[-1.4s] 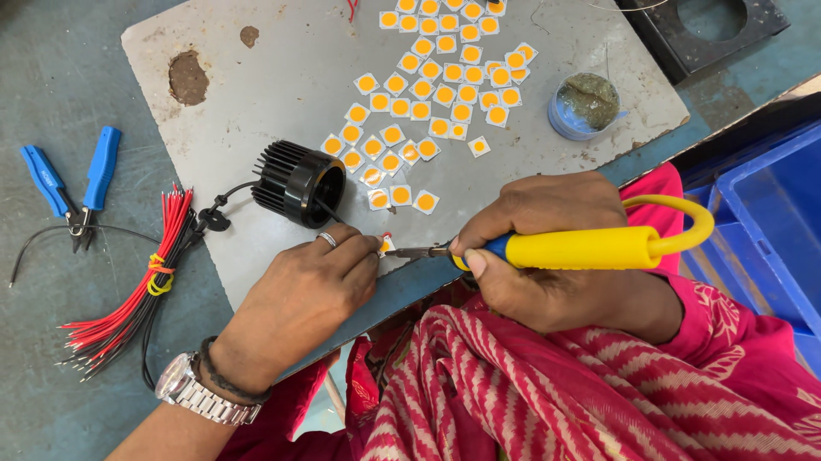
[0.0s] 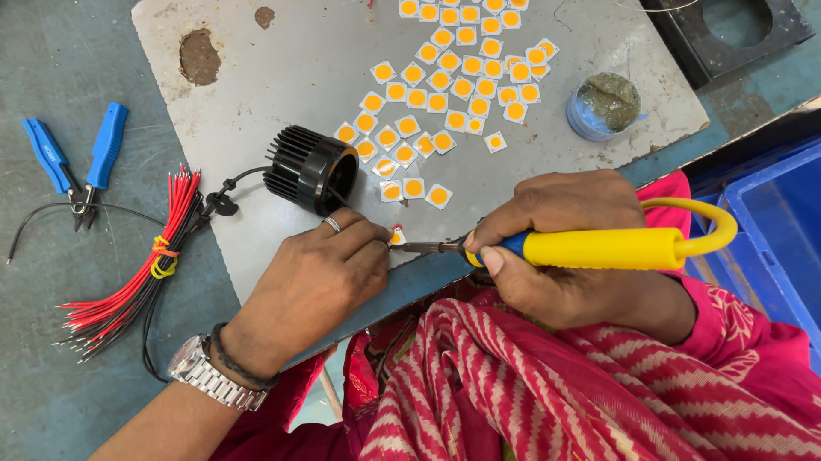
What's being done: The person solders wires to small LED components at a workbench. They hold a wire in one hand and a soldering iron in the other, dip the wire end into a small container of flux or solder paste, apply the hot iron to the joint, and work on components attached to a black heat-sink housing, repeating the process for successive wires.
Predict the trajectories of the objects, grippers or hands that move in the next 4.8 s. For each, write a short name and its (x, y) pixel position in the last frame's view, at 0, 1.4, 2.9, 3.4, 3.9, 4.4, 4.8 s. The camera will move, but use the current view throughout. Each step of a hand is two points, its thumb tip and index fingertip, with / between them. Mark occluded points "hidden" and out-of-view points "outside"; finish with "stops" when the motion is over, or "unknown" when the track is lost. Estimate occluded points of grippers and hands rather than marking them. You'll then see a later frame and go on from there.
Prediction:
yellow and blue soldering iron: (554, 248) (610, 225) (583, 238) (576, 240) (572, 239) (582, 234) (597, 236)
left hand: (382, 266)/(378, 253) (379, 254)/(381, 208) (382, 250)/(382, 198) (386, 246)/(383, 198) (387, 246)/(384, 198) (384, 246)/(382, 206) (382, 259)/(383, 245)
right hand: (486, 249)/(488, 242) (548, 223)/(544, 219) (515, 238)/(515, 232) (513, 238)/(511, 236) (507, 238)/(505, 235) (518, 233)/(515, 225) (529, 235)/(528, 226)

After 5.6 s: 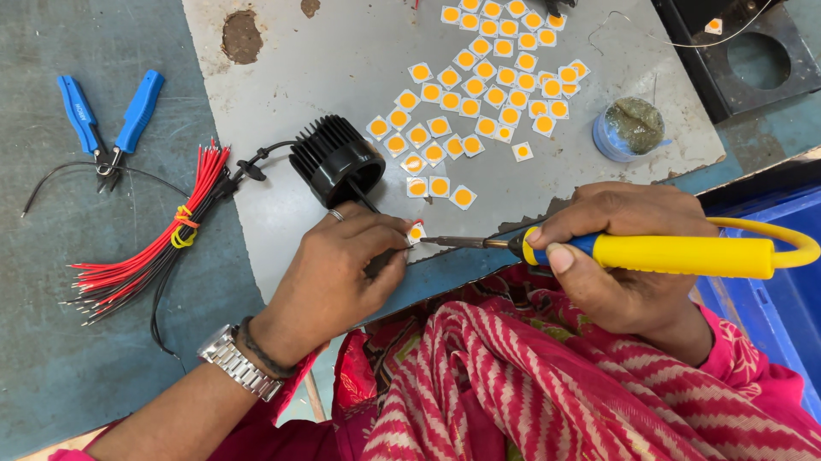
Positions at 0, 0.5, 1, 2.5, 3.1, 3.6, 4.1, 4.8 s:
yellow and blue soldering iron: (616, 252) (609, 254) (612, 250) (596, 250) (592, 252) (591, 253) (595, 249) (582, 254)
left hand: (400, 256)/(400, 246) (401, 258)/(399, 249) (399, 250)/(408, 226) (400, 246)/(407, 216) (400, 249)/(408, 210) stops
right hand: (552, 242)/(550, 234) (547, 244)/(545, 236) (550, 241)/(548, 233) (533, 245)/(530, 236) (528, 246)/(528, 241) (528, 247)/(531, 245) (530, 243)/(537, 244) (515, 246)/(521, 246)

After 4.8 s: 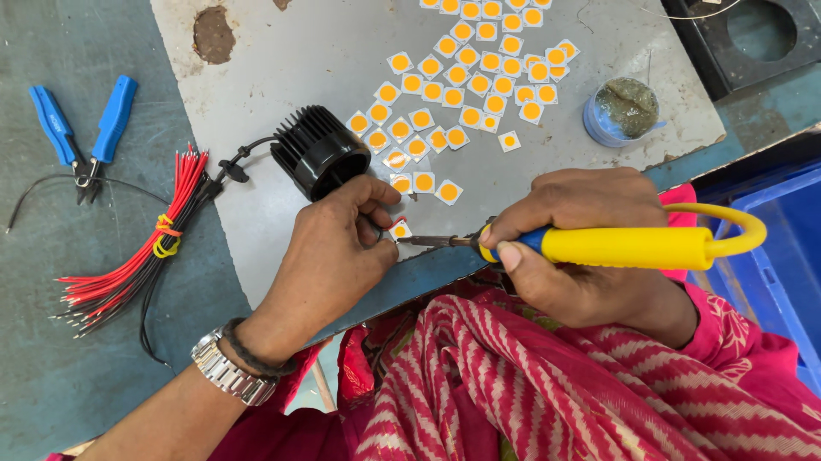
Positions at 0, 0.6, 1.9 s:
yellow and blue soldering iron: (568, 246) (569, 250) (669, 213)
left hand: (387, 247)/(393, 204) (382, 251)/(389, 206) (328, 248)/(360, 201)
right hand: (501, 240)/(507, 239) (502, 248)/(501, 241) (640, 196)/(629, 186)

